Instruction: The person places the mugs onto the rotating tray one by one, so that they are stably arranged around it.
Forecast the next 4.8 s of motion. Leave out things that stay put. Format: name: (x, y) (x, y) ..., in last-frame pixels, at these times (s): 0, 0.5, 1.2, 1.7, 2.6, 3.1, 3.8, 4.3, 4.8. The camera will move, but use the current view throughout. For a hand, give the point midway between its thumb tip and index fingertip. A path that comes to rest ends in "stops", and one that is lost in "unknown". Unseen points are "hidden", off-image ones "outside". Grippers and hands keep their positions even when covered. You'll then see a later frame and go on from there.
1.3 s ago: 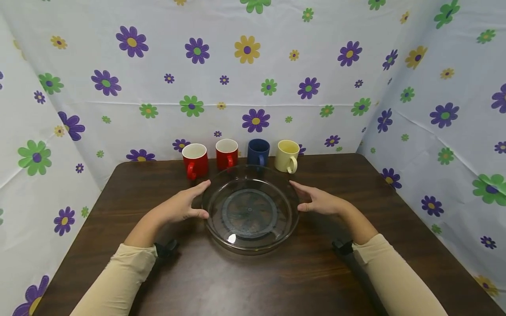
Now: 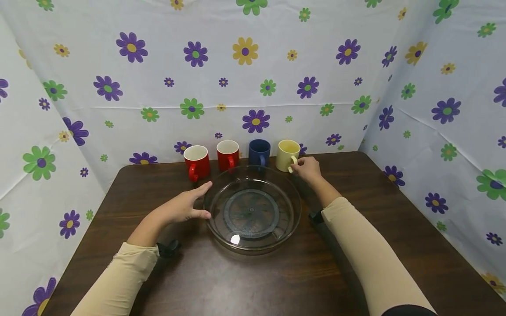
yellow mug: (288, 155) (287, 155) (289, 155) (292, 157) (295, 157) (298, 156) (301, 154) stops
right hand: (293, 166) (293, 167) (296, 166) (300, 167) (305, 167) (307, 167) (311, 165) stops

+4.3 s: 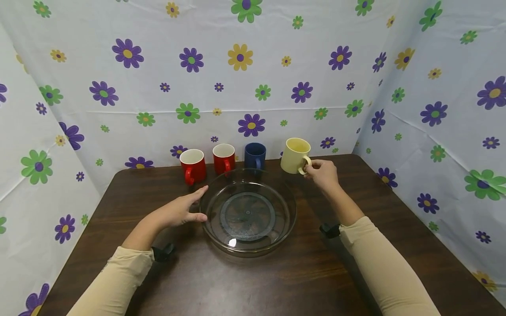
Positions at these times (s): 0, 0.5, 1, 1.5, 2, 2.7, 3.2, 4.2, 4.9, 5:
yellow mug: (296, 156) (295, 155) (292, 154) (288, 152) (279, 153) (269, 158) (264, 164) (253, 175) (249, 179) (250, 180)
right hand: (306, 166) (306, 166) (305, 164) (301, 163) (294, 164) (285, 168) (283, 171) (273, 177) (268, 181) (268, 182)

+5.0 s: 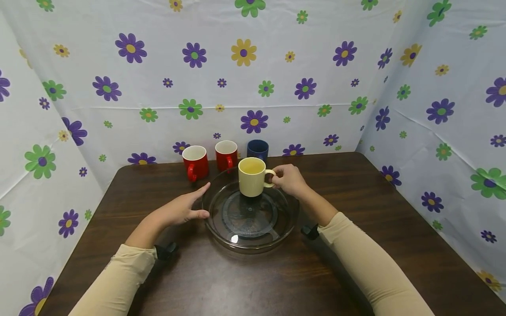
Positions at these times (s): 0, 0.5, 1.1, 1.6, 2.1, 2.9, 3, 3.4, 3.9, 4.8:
right hand: (270, 180) (269, 181) (267, 180) (261, 179) (260, 178) (263, 171) (265, 167) (266, 164) (264, 165) (269, 164)

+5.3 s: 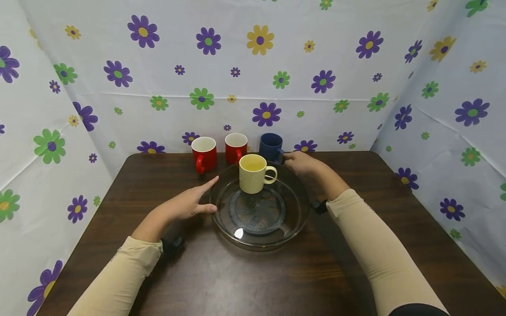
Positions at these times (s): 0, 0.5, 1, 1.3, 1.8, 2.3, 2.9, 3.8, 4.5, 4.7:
blue mug: (270, 147) (270, 147) (270, 147) (270, 147) (271, 147) (272, 148) (278, 148) (284, 147) (288, 143) (289, 142)
right hand: (284, 158) (284, 155) (282, 157) (281, 158) (283, 158) (285, 158) (291, 157) (298, 156) (303, 151) (304, 151)

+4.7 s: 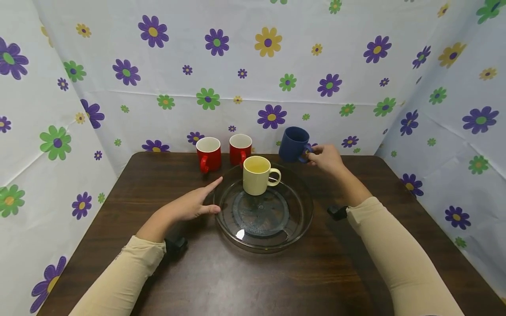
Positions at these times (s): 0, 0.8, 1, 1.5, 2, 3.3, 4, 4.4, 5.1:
blue mug: (294, 145) (298, 142) (299, 142) (300, 143) (301, 145) (303, 155) (296, 172) (292, 179) (285, 191)
right hand: (309, 154) (314, 151) (315, 150) (317, 152) (318, 155) (317, 170) (312, 186) (307, 195) (299, 205)

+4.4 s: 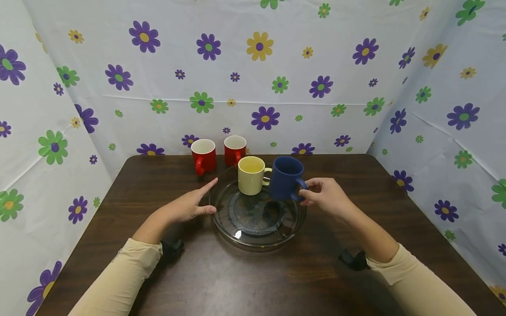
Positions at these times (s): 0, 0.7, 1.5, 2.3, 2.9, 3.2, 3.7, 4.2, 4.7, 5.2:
blue mug: (285, 178) (279, 190) (274, 193) (274, 189) stops
right hand: (300, 193) (292, 203) (280, 214) (275, 210) (281, 205) (297, 189) (299, 196) stops

